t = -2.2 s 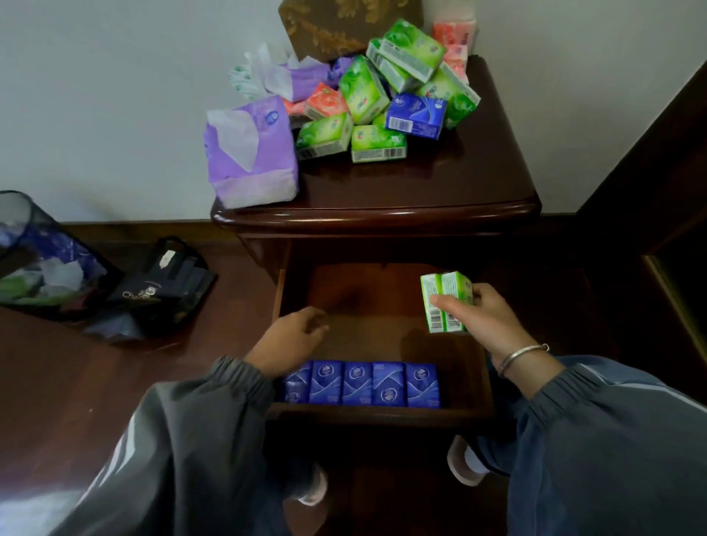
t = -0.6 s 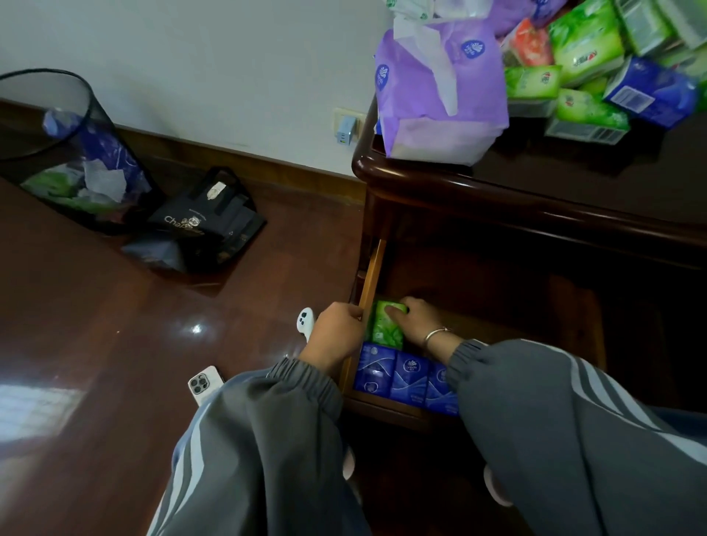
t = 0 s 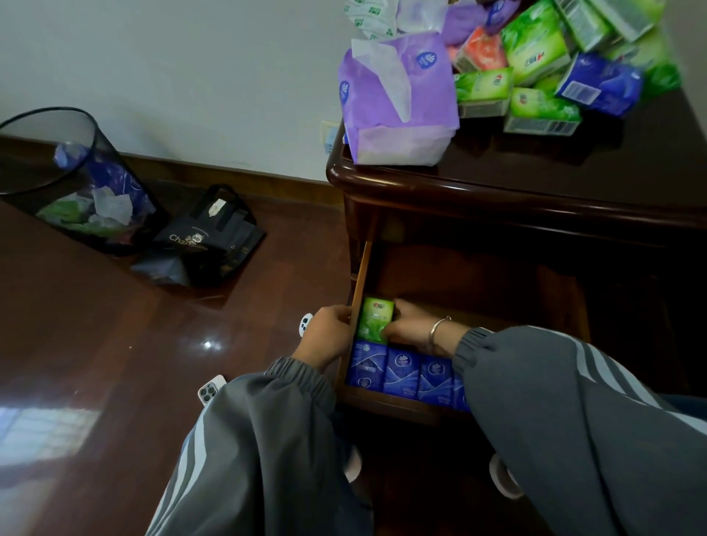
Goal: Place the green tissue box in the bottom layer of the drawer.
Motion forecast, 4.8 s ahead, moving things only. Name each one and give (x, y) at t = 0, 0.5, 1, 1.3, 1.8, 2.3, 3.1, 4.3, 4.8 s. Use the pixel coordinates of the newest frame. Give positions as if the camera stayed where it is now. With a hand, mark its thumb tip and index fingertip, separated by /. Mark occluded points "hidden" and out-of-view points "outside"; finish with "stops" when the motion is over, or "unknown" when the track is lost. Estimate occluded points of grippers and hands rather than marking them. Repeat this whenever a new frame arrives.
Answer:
blue tissue pack: (600, 84) (600, 84) (600, 84) (600, 84) (600, 84) (599, 72) (519, 127) (521, 129) (496, 201)
pair of green tissue packs: (605, 17) (605, 17) (605, 17) (605, 17) (605, 17) (605, 17) (589, 38) (622, 1) outside
left hand: (349, 328)/(361, 317) (358, 313)/(359, 316) (467, 227)/(465, 212) (567, 172)/(573, 133) (582, 126)/(616, 61) (597, 88)/(577, 67) (520, 119)/(495, 118) (529, 118)/(496, 120) (487, 198)/(489, 199)
right hand: (381, 333)/(378, 315) (400, 316)/(413, 288) outside (651, 171)/(669, 143) (672, 181)/(663, 159) (676, 182)/(667, 156) (557, 76)/(609, 7) (587, 45)/outside outside

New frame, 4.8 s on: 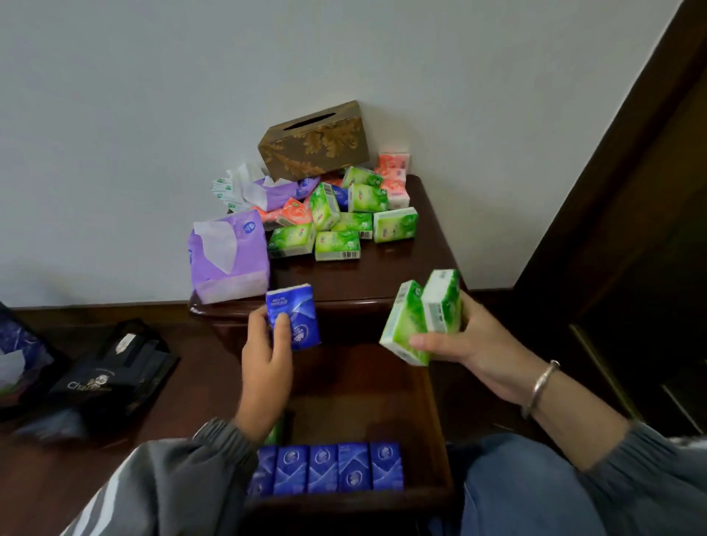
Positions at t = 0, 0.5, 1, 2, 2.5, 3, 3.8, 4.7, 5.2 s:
blue tissue pack: (294, 316) (208, 417) (220, 403) (226, 404) (236, 401) (306, 417) (417, 459) stops
pair of green tissue packs: (423, 314) (318, 417) (297, 411) (298, 421) stops
left hand: (281, 317)/(287, 316) (196, 415)/(201, 420) (204, 402)/(215, 408) (209, 400)/(216, 407) (219, 397)/(228, 403) (294, 415)/(302, 414) (250, 433)/(242, 429) (256, 443)/(245, 432) (252, 437)/(246, 425)
right hand: (413, 348)/(414, 297) (307, 443)/(325, 401) (291, 430)/(301, 408) (304, 414)/(314, 425) (290, 428)/(285, 424) (311, 406)/(310, 398) (421, 435)/(413, 429) (409, 455)/(405, 429) (391, 417)/(381, 400)

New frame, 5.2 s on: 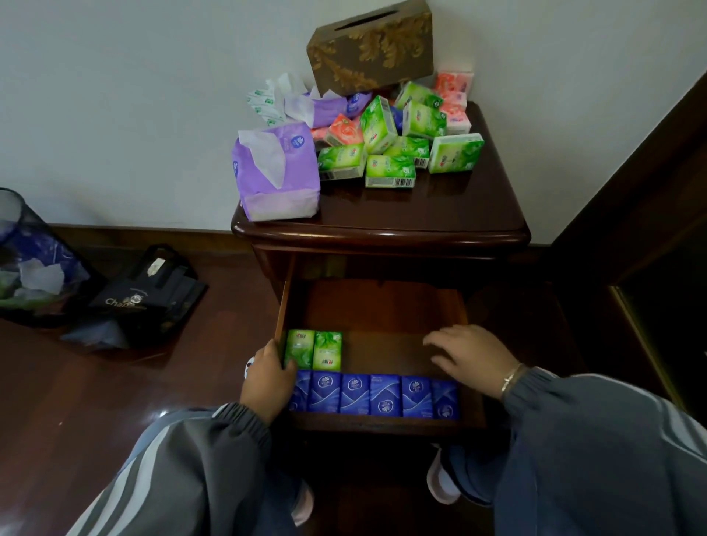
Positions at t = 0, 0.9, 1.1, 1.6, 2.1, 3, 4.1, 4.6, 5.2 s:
blue tissue pack: (397, 118) (397, 118) (397, 118) (397, 119) (404, 93) (371, 177) (301, 261) (267, 305) (245, 307)
green tissue pack: (378, 124) hidden hidden hidden hidden hidden (273, 302) (255, 342) (241, 345)
pair of green tissue packs: hidden hidden hidden hidden hidden (459, 150) (385, 180) (393, 236) (359, 342)
left hand: (290, 359)/(284, 348) (411, 121)/(400, 95) (404, 126)/(395, 98) (399, 134)/(382, 112) (392, 105)/(384, 77) (363, 203)/(344, 158) (301, 289)/(277, 243) (274, 326)/(245, 303) (252, 321)/(223, 307)
right hand: (431, 353)/(421, 337) (474, 208)/(481, 188) (476, 211)/(480, 190) (477, 211)/(479, 191) (479, 210)/(480, 191) (469, 169)/(477, 125) (381, 196)/(390, 172) (399, 240)/(405, 224) (360, 331)/(365, 335)

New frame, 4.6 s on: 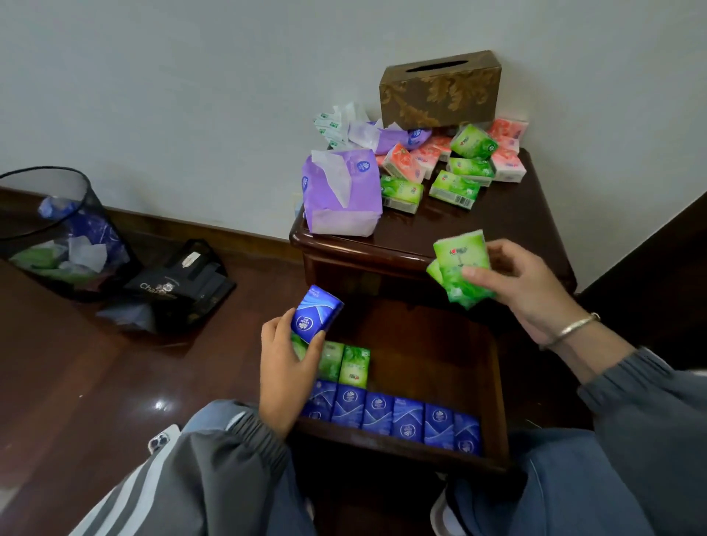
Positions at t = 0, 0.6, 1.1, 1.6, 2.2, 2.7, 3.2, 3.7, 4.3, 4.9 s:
blue tissue pack: (316, 313) (292, 312) (296, 308) (301, 310) (373, 340) (478, 415) (470, 432) stops
green tissue pack: (299, 347) (283, 348) (289, 343) (291, 344) (350, 366) (346, 382) (337, 371) (341, 362) (328, 351) (330, 357)
pair of green tissue packs: (462, 267) (392, 364) (394, 371) (384, 374) stops
green tissue pack: (454, 189) (454, 189) (454, 189) (454, 189) (454, 189) (454, 189) (454, 189) (454, 189) (458, 193) (410, 204)
left hand: (319, 334)/(294, 308) (296, 326)/(270, 308) (300, 322)/(277, 306) (305, 324)/(282, 306) (371, 361)/(357, 325) (349, 360)/(339, 340) (340, 348)/(324, 340) (340, 341)/(336, 336) (328, 329)/(327, 324) (328, 335)/(329, 330)
right hand: (460, 271)/(466, 256) (389, 351)/(393, 356) (395, 366)/(399, 367) (381, 368)/(390, 354) (388, 331)/(383, 330) (484, 394)/(471, 391) (475, 410)/(472, 411) (457, 332)/(460, 332) (443, 201)/(469, 177) (403, 229)/(421, 192)

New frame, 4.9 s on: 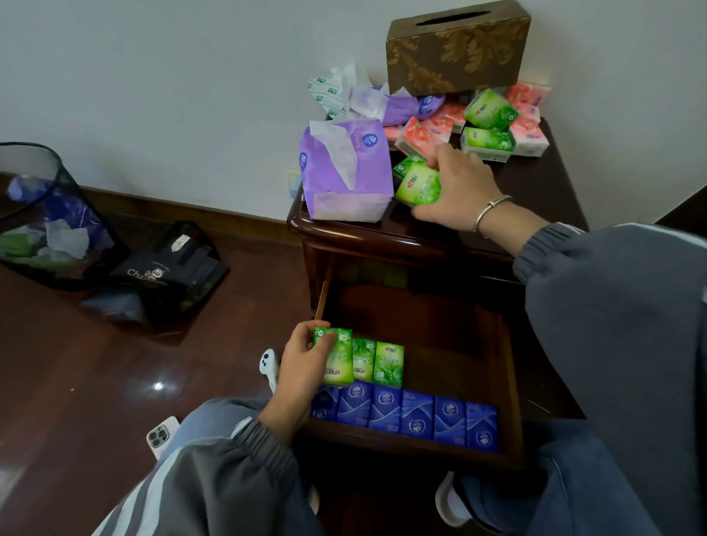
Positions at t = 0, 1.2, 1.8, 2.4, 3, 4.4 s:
green tissue pack: (335, 355) (341, 355) (414, 364) (399, 364) (385, 363) (385, 363)
green tissue pack: (420, 185) (457, 167) (501, 339) (497, 336) (431, 357) (443, 376)
green tissue pack: (405, 167) (440, 192) (475, 350) (478, 349) hidden hidden
left hand: (332, 331)/(333, 326) (342, 345)/(332, 327) (420, 350)/(409, 333) (413, 358)/(419, 342) (332, 337)/(329, 315) (327, 337)/(314, 338)
right hand: (414, 213)/(433, 170) (433, 189)/(481, 166) (476, 359)/(492, 343) (478, 358)/(502, 344) (418, 376)/(444, 359) (445, 367)/(450, 375)

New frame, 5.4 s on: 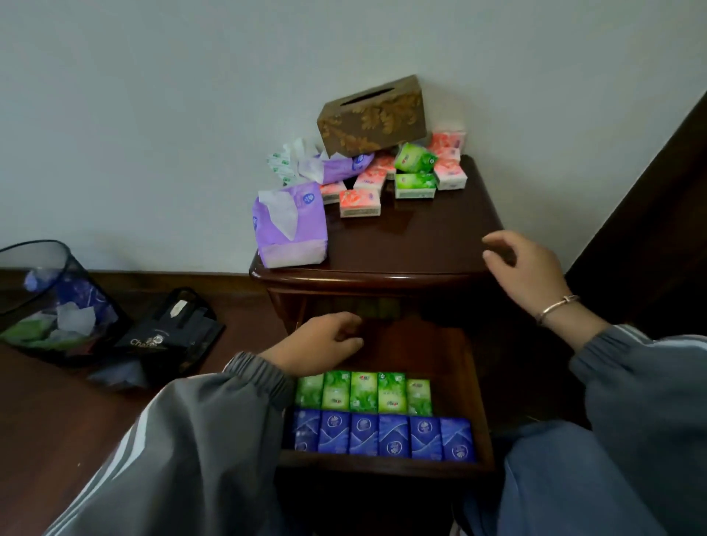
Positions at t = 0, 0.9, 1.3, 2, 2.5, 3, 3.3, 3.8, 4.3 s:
pair of green tissue packs: (415, 171) (415, 171) (430, 185) (422, 181) (420, 213) (400, 236) (387, 234) (374, 228) (381, 226)
pink tissue pack: (359, 202) (359, 202) (359, 202) (359, 202) (359, 202) (359, 202) (359, 202) (356, 198) (415, 203)
left hand: (360, 339)/(361, 318) (430, 179)/(432, 150) (434, 193)/(433, 155) (425, 201)/(414, 166) (430, 229)/(416, 180) (410, 249)/(396, 212) (397, 247)/(379, 206) (383, 237)/(356, 201) (390, 236)/(367, 199)
right hand: (484, 253)/(482, 241) (440, 228)/(452, 206) (441, 228)/(452, 206) (440, 227)/(451, 207) (457, 221)/(456, 210) (456, 223)/(459, 213) (458, 221)/(458, 215) (374, 201)/(363, 193) (436, 165)/(431, 156)

